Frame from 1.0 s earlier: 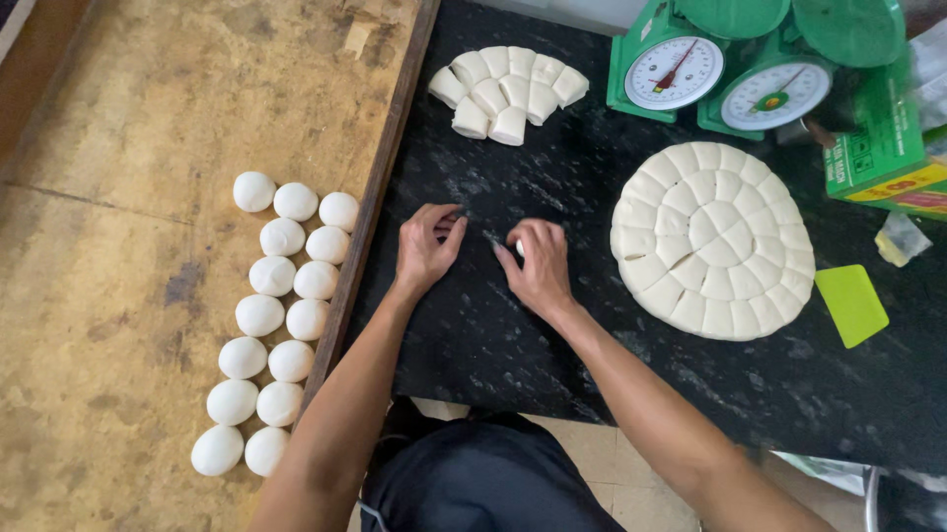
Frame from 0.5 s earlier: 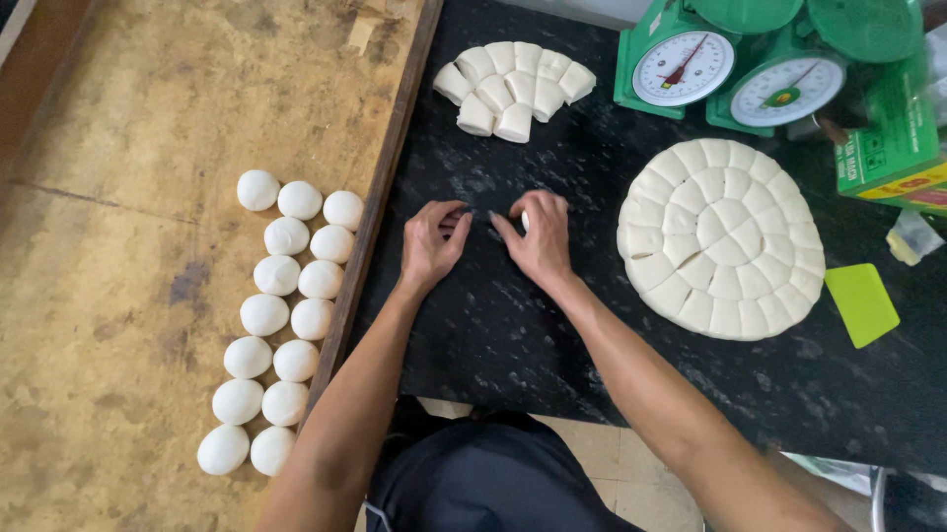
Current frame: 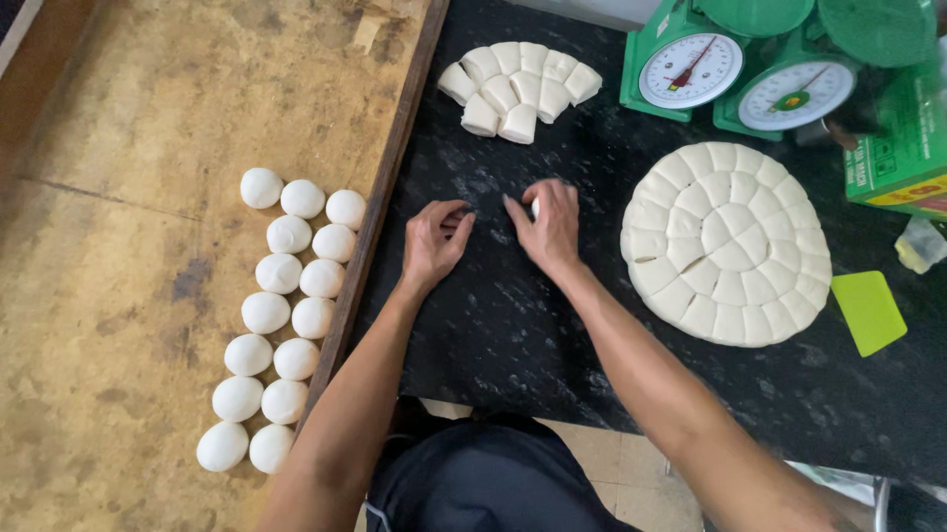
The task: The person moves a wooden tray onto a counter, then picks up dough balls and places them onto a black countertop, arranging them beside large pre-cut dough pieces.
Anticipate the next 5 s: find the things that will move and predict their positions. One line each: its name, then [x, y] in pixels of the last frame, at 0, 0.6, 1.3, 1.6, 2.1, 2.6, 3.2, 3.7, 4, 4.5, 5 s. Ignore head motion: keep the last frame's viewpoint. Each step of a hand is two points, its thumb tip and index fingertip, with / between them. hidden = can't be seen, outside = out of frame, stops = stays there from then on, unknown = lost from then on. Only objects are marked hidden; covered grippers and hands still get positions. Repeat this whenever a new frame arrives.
white dough ball: [543, 210] [581, 213] [195, 170] [211, 178] stops
white dough piece: [518, 124] [518, 124] [518, 124] [518, 124] [523, 139] [562, 190] [536, 258] [526, 243] [558, 180] [563, 181] [573, 186]
left hand: [472, 216]/[466, 204] [469, 200]/[467, 189] [146, 234]/[160, 219] [192, 190]/[213, 176] [442, 184]/[456, 181] [453, 203]/[447, 199] [448, 212]/[445, 201] stops
right hand: [516, 204]/[532, 199] [561, 220]/[581, 200] [183, 189]/[146, 139] [251, 139]/[247, 83] [510, 123]/[532, 137] [540, 182]/[564, 162] [513, 250]/[521, 240] [500, 238]/[510, 232] [521, 174]/[540, 172] [529, 172]/[546, 172] [544, 175]/[558, 175]

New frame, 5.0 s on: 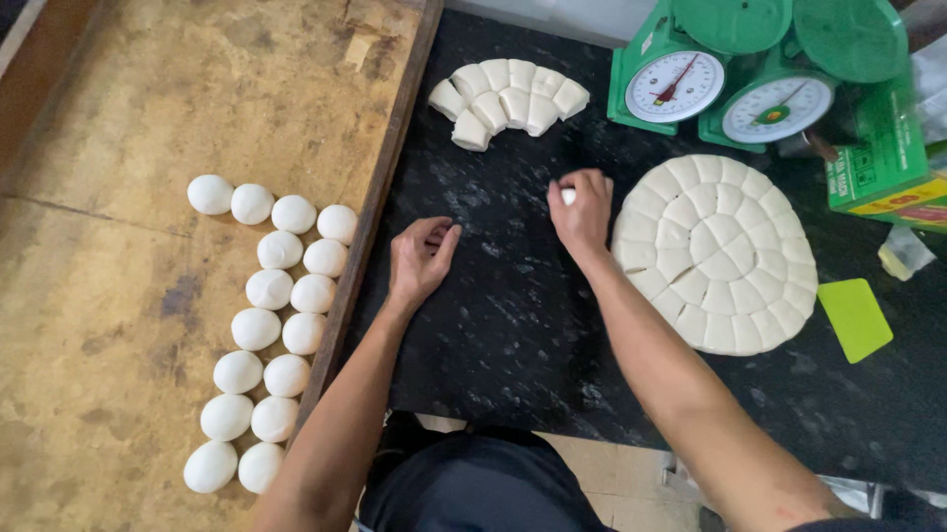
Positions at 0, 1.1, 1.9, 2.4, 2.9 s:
white dough piece: [573, 197] [206, 245] [241, 250] stops
white dough piece: [471, 132] [471, 132] [467, 141] [503, 210] [541, 206]
left hand: [458, 226]/[449, 219] [107, 280]/[124, 256] [437, 207]/[444, 202] [454, 223]/[446, 215] [453, 224]/[444, 216]
right hand: [546, 187]/[559, 187] [214, 265]/[159, 219] [457, 131]/[475, 142] [496, 210]/[522, 178] [512, 198]/[531, 192]

